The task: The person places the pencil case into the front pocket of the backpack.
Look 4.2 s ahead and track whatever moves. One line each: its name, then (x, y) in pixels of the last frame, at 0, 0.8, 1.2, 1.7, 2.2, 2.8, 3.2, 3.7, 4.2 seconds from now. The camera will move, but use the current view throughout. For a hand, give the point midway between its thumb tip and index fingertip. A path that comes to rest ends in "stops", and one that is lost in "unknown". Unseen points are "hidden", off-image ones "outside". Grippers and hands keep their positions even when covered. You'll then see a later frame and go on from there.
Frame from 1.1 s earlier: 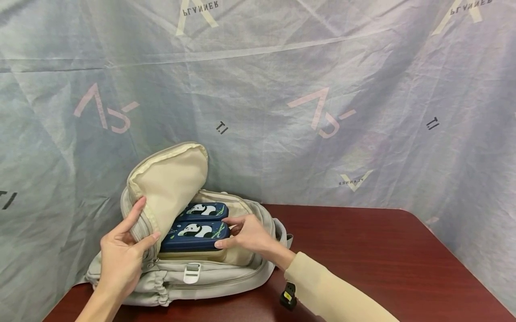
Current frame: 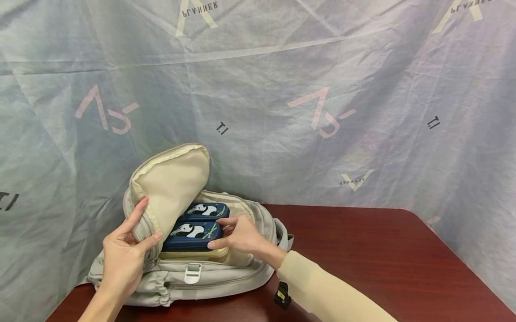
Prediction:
blue panda pencil case: (187, 235) (187, 235) (186, 235) (185, 236) (199, 239) (199, 239) (199, 239) hidden hidden
left hand: (155, 217) (155, 218) (155, 217) (160, 218) (171, 222) (191, 237) (203, 249) (214, 257) (224, 275)
right hand: (212, 233) (224, 219) (222, 221) (218, 221) (225, 221) (271, 233) (299, 234) (314, 233) (320, 234)

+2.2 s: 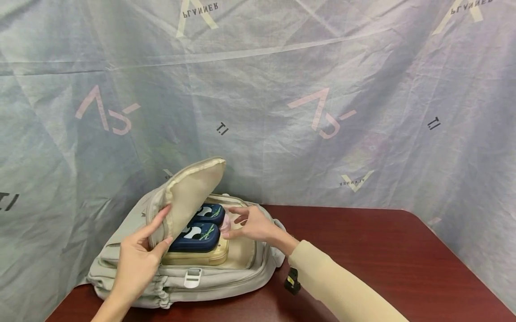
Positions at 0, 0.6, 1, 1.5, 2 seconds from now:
left hand: (171, 223) (191, 237) (203, 250) (214, 257) (224, 276)
right hand: (225, 222) (271, 234) (299, 235) (314, 233) (320, 235)

